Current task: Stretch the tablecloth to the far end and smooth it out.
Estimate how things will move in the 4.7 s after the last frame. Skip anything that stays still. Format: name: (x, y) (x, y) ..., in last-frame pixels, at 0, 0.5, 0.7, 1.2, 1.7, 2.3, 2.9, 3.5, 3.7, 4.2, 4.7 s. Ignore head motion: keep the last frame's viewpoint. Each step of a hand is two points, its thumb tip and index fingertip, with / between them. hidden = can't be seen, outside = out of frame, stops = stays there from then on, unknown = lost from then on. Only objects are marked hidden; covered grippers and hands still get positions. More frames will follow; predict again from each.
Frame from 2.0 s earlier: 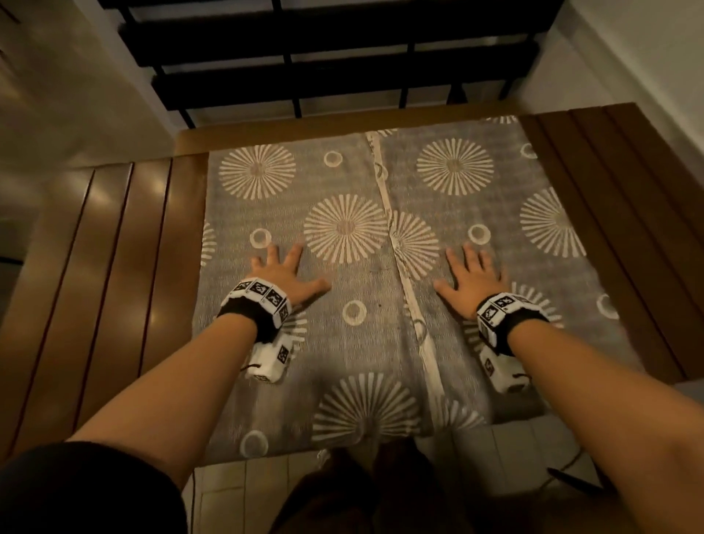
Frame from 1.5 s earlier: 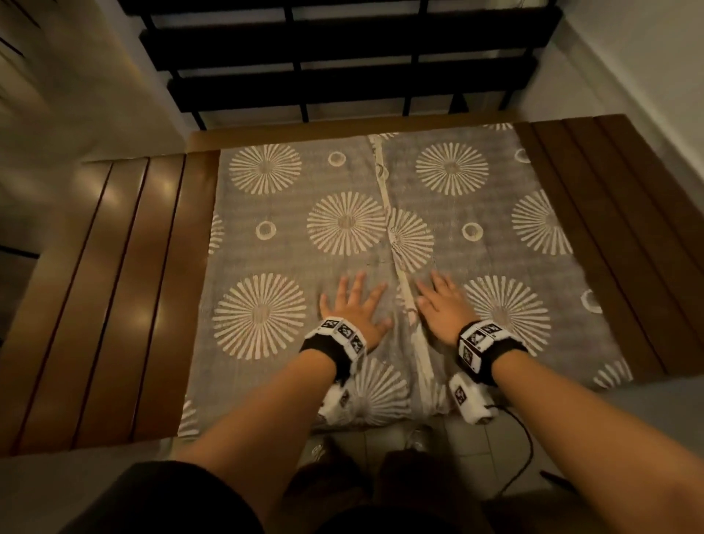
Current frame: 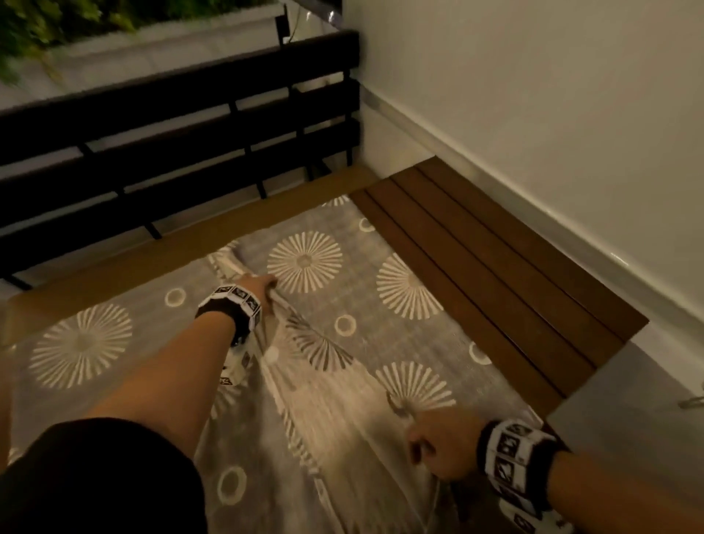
grey tablecloth with sunburst pattern: (280, 369) (322, 356) (391, 345) (494, 285) (476, 279) (441, 269) (438, 262) (373, 289) (375, 271) (398, 263) (348, 265)
left hand: (267, 303)/(273, 280) (308, 224)/(302, 221) (362, 192)/(361, 190) (472, 176)/(470, 149) (505, 205)/(496, 188) (577, 291)/(590, 258) (575, 300)/(593, 259) (525, 261)/(505, 230) (460, 237)/(438, 212) (431, 223)/(403, 197) (429, 225)/(402, 199)
right hand: (425, 449)/(410, 459) (472, 410)/(455, 426) (543, 380)/(525, 386) (644, 314)/(628, 311) (631, 329)/(625, 312) (641, 323)/(623, 306) (642, 339)/(629, 327) (628, 274)/(629, 277) (573, 207)/(557, 207) (452, 180)/(444, 185) (433, 165)/(424, 156)

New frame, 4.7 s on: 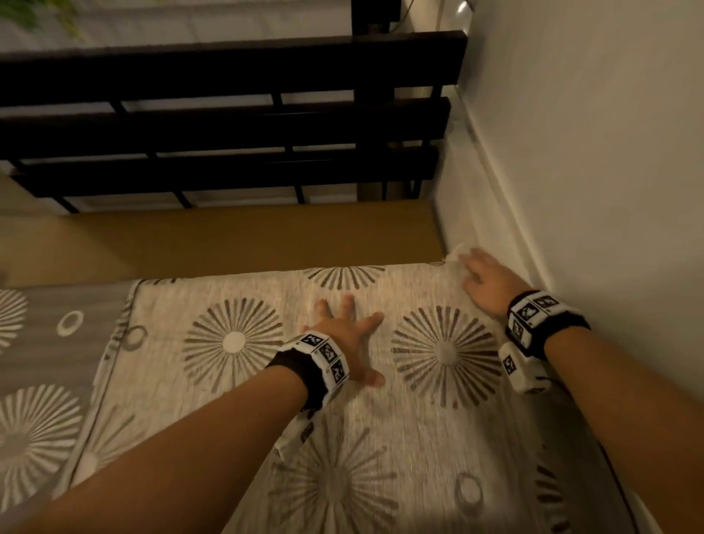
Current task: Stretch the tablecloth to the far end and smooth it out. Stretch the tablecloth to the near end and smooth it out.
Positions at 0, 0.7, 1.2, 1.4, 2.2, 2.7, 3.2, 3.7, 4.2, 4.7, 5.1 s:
grey tablecloth with sunburst pattern: (248, 380) (98, 497) outside outside outside outside outside outside outside outside outside
left hand: (383, 383)/(381, 314) outside/(48, 497) outside outside outside outside outside outside outside outside outside
right hand: (464, 277)/(463, 254) (200, 413)/(193, 392) (59, 395)/(80, 368) (48, 383)/(61, 376) outside outside outside outside outside outside outside

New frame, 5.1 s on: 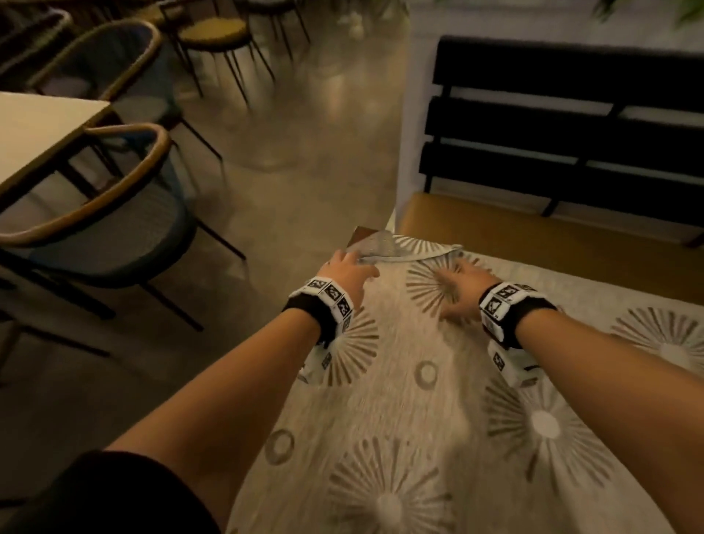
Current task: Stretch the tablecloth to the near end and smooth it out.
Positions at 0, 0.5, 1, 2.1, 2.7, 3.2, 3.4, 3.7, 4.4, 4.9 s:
grey tablecloth with sunburst pattern: (473, 402) (458, 385) (433, 352) (445, 354) (477, 380) (599, 491) outside outside outside outside
left hand: (359, 289)/(375, 272) (337, 261)/(360, 253) (343, 246)/(345, 232) (350, 215)/(350, 213) (356, 269)/(344, 243) (409, 445)/(403, 393) outside/(434, 527) outside outside (291, 520)/(279, 460)
right hand: (437, 312)/(437, 268) (413, 264)/(406, 247) (394, 244)/(374, 225) (389, 255)/(365, 223) (409, 277)/(411, 264) (470, 443)/(465, 400) outside/(478, 496) outside outside outside/(463, 530)

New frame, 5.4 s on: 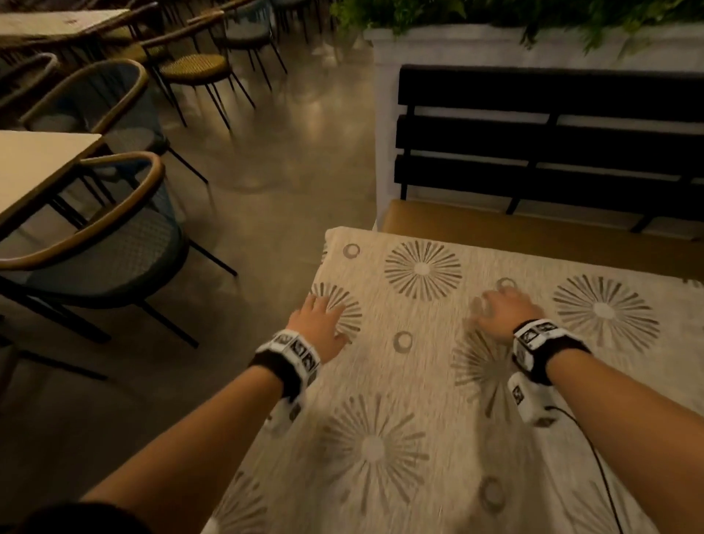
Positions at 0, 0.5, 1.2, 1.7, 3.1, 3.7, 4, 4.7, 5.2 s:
grey tablecloth with sunburst pattern: (484, 385) (470, 338) (484, 365) (544, 445) (700, 492) outside outside outside outside
left hand: (348, 331)/(343, 299) (375, 246)/(363, 229) (363, 259)/(355, 239) (400, 419)/(396, 375) outside outside outside outside outside
right hand: (471, 314)/(485, 302) (473, 265)/(492, 250) (475, 285)/(476, 266) (445, 407)/(449, 374) outside outside outside outside outside

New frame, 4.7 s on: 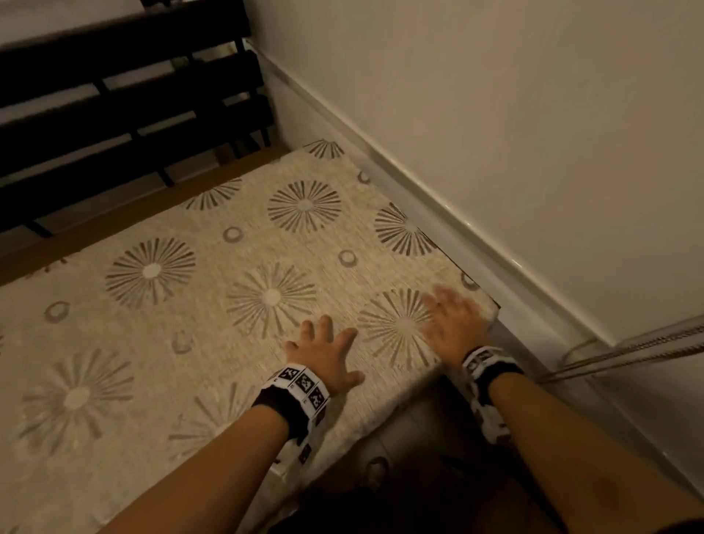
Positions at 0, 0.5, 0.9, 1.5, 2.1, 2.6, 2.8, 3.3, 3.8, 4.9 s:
grey tablecloth with sunburst pattern: (220, 330) (243, 300) (297, 260) (324, 248) (313, 249) (306, 252) (289, 257) (261, 271) (297, 232) (293, 239)
left hand: (363, 375)/(352, 328) (409, 310)/(405, 295) (459, 273)/(461, 267) (474, 266)/(471, 263) (480, 279)/(461, 278) (476, 282)/(477, 267) (442, 262)/(438, 236) (300, 225)/(290, 205) (338, 158)/(321, 142) (347, 175)/(335, 158)
right hand: (426, 322)/(425, 293) (488, 300)/(487, 298) (482, 302)/(487, 305) (495, 305)/(493, 313) (508, 326)/(501, 330) (487, 299)/(480, 306) (488, 278)/(485, 270) (379, 201)/(374, 192) (333, 173)/(339, 155) (363, 177)/(367, 186)

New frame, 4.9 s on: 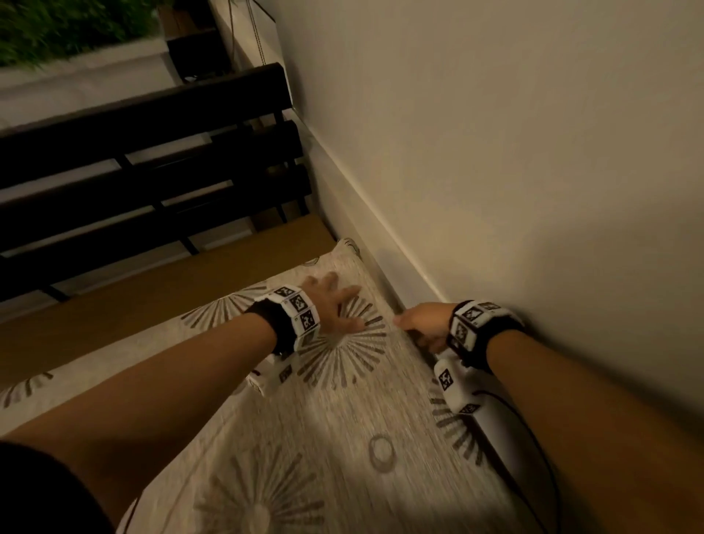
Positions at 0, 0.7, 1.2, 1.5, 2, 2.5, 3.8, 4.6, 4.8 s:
grey tablecloth with sunburst pattern: (275, 413) (256, 436) outside outside outside outside outside outside outside
left hand: (367, 322)/(358, 284) (374, 327)/(348, 278) outside/(267, 471) outside outside outside outside unknown
right hand: (393, 321)/(400, 325) (410, 351)/(405, 318) (373, 491)/(369, 438) outside outside/(530, 530) outside outside unknown

